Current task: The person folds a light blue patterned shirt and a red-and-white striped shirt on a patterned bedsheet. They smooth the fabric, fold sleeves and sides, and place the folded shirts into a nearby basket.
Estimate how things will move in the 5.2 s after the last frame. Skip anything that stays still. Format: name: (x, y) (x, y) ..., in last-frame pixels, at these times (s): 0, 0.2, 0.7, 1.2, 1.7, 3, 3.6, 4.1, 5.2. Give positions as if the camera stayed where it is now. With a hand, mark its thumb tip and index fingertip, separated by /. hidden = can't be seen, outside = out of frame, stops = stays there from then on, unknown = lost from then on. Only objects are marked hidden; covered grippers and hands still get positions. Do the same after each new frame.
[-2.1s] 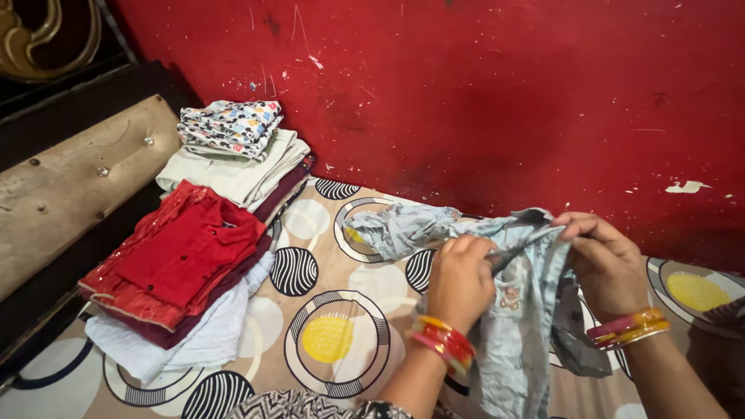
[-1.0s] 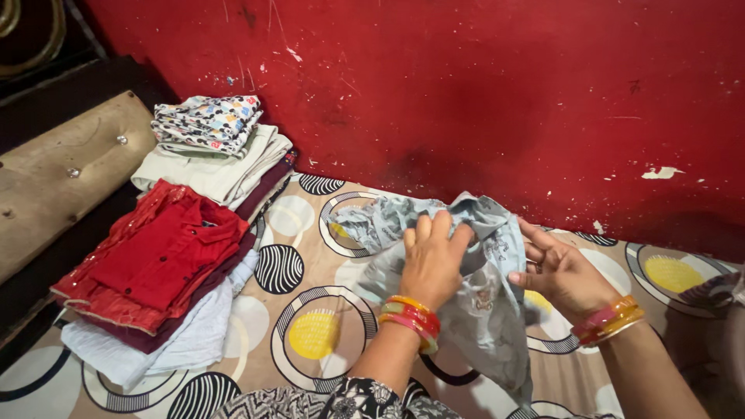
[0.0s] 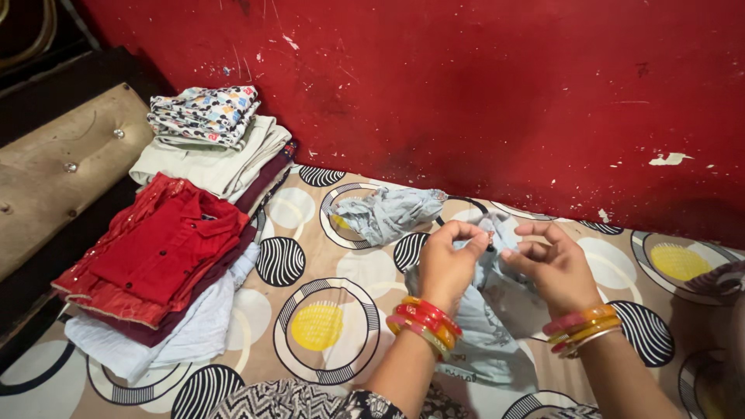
light blue patterned shirt: (489, 314) (494, 321) (484, 293) (467, 317) (470, 321) (479, 333) (486, 329) (490, 344) (482, 336)
left hand: (486, 235)/(483, 236) (486, 244)/(495, 236) (467, 235)/(477, 228) (464, 243)/(470, 230) (480, 258)/(485, 243) (480, 283)/(474, 275) (481, 283)/(477, 276) (479, 291)/(484, 279) (494, 255)/(485, 248)
right hand: (505, 254)/(516, 231) (522, 251)/(526, 234) (504, 230)/(513, 211) (495, 244)/(487, 247) (511, 247)/(495, 253) (502, 277)/(518, 241) (516, 256)/(535, 231) (510, 254)/(529, 226) (514, 253)/(523, 234)

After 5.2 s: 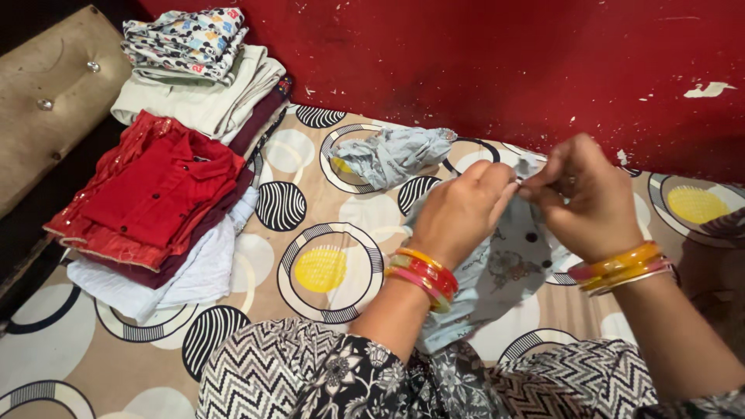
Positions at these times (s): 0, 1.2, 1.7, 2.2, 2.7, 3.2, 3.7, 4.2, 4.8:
light blue patterned shirt: (495, 274) (482, 242) (478, 246) (495, 282) (503, 285) (501, 286) (504, 290) (511, 288) (515, 286)
left hand: (515, 188)/(505, 181) (498, 148)/(487, 141) (498, 148)/(489, 139) (506, 219)/(502, 203) (520, 215)/(532, 194) (508, 210)/(510, 192) (518, 216)/(516, 203) (508, 220)/(518, 206) (517, 220)/(520, 210)
right hand: (535, 189)/(549, 166) (502, 218)/(526, 202) (506, 227)/(524, 215) (526, 225)/(515, 223) (553, 214)/(532, 212) (552, 189)/(530, 200) (546, 212)/(574, 183) (548, 215)/(561, 168) (551, 223)/(574, 187)

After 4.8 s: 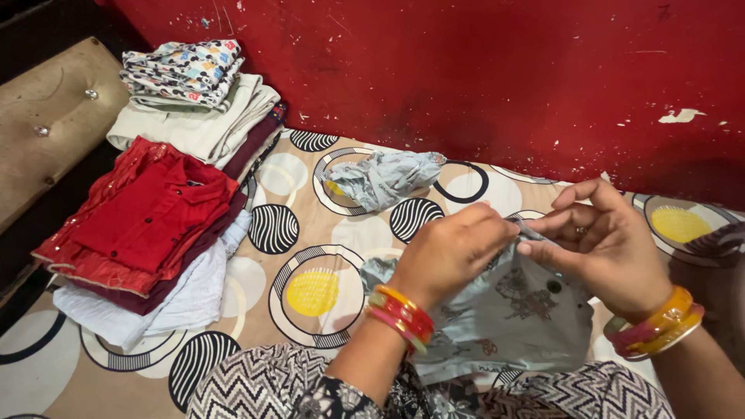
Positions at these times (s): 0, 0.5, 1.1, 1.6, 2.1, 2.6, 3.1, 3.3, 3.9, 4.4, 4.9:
light blue patterned shirt: (506, 308) (509, 308) (496, 315) (498, 298) (501, 305) (498, 306) (498, 328) (495, 327) (501, 317) (512, 320) (506, 314)
left hand: (506, 243)/(508, 234) (516, 239)/(524, 213) (513, 231)/(506, 226) (480, 215)/(488, 202) (497, 244)/(514, 245) (515, 279)/(534, 256) (506, 269)/(514, 259) (486, 270)/(513, 257) (497, 264)/(516, 247) (523, 272)/(533, 252) (512, 268)/(523, 253)
right hand: (539, 246)/(559, 211) (535, 245)/(543, 215) (522, 236)/(538, 220) (541, 245)/(540, 220) (556, 242)/(549, 216) (563, 269)/(565, 249) (549, 277)/(536, 267) (534, 288)/(527, 279) (551, 260)/(535, 252) (556, 270)/(542, 235) (557, 262)/(545, 256)

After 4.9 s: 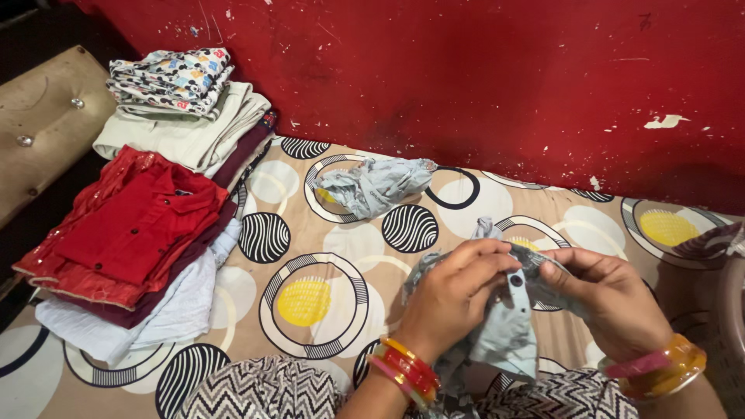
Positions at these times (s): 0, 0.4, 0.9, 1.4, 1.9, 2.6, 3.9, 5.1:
light blue patterned shirt: (498, 326) (522, 338) (529, 334) (531, 325) (531, 326) (520, 315) (504, 316) (438, 265)
left hand: (503, 280)/(514, 264) (525, 287)/(529, 272) (517, 282)/(524, 261) (524, 279)/(527, 257) (540, 259)/(542, 246) (532, 250)/(537, 228) (497, 267)/(487, 232) (451, 248)/(463, 248)
right hand: (549, 272)/(536, 266) (560, 270)/(571, 252) (567, 254)/(581, 236) (569, 252)/(587, 241) (565, 246)/(591, 229) (581, 239)/(603, 223) (540, 223)/(562, 213) (448, 271)/(447, 240)

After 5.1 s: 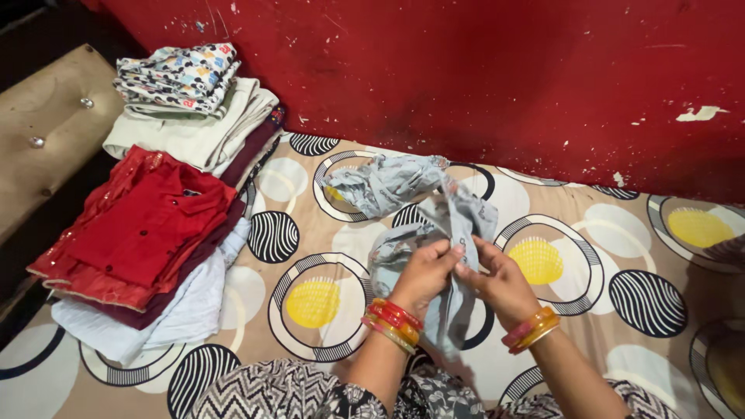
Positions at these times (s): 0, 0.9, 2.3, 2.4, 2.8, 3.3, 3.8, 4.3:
light blue patterned shirt: (448, 262) (498, 227) (445, 255) (441, 261) (449, 267) (470, 286) (476, 278) (545, 238)
left hand: (462, 247)/(475, 247) (424, 140)/(425, 135) (349, 244)/(331, 241) (367, 267)/(346, 271) (380, 311)/(375, 275) (524, 228)/(500, 229) (514, 229)/(508, 227) (584, 243)/(589, 226)
right hand: (459, 270)/(459, 237) (653, 190)/(646, 185) (474, 315)/(482, 296) (508, 296)/(524, 283) (542, 294)/(557, 287) (545, 273)/(553, 277) (569, 265)/(569, 258) unknown

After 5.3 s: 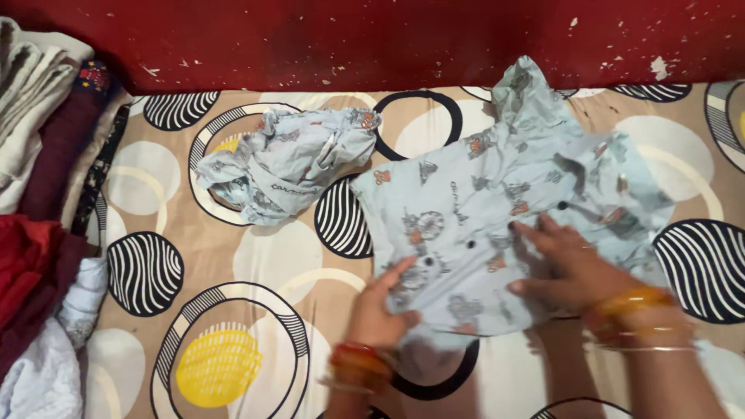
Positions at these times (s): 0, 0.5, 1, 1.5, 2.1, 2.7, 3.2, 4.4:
light blue patterned shirt: (501, 227) (491, 227) (502, 236) (506, 234) (508, 232) (475, 303) (462, 286) (448, 250)
left hand: (423, 314)/(411, 255) (625, 337)/(619, 309) (670, 335)/(619, 323) (662, 302)/(645, 277) (614, 366)/(604, 323) (447, 370)/(452, 365) (364, 231)/(365, 207) (425, 265)/(408, 228)
right hand: (527, 288)/(535, 231) (657, 362)/(638, 296) (681, 283)/(674, 273) (681, 288)/(677, 255) (661, 306)/(656, 273) (552, 292)/(565, 295) (529, 188)/(557, 170) (498, 238)/(511, 191)

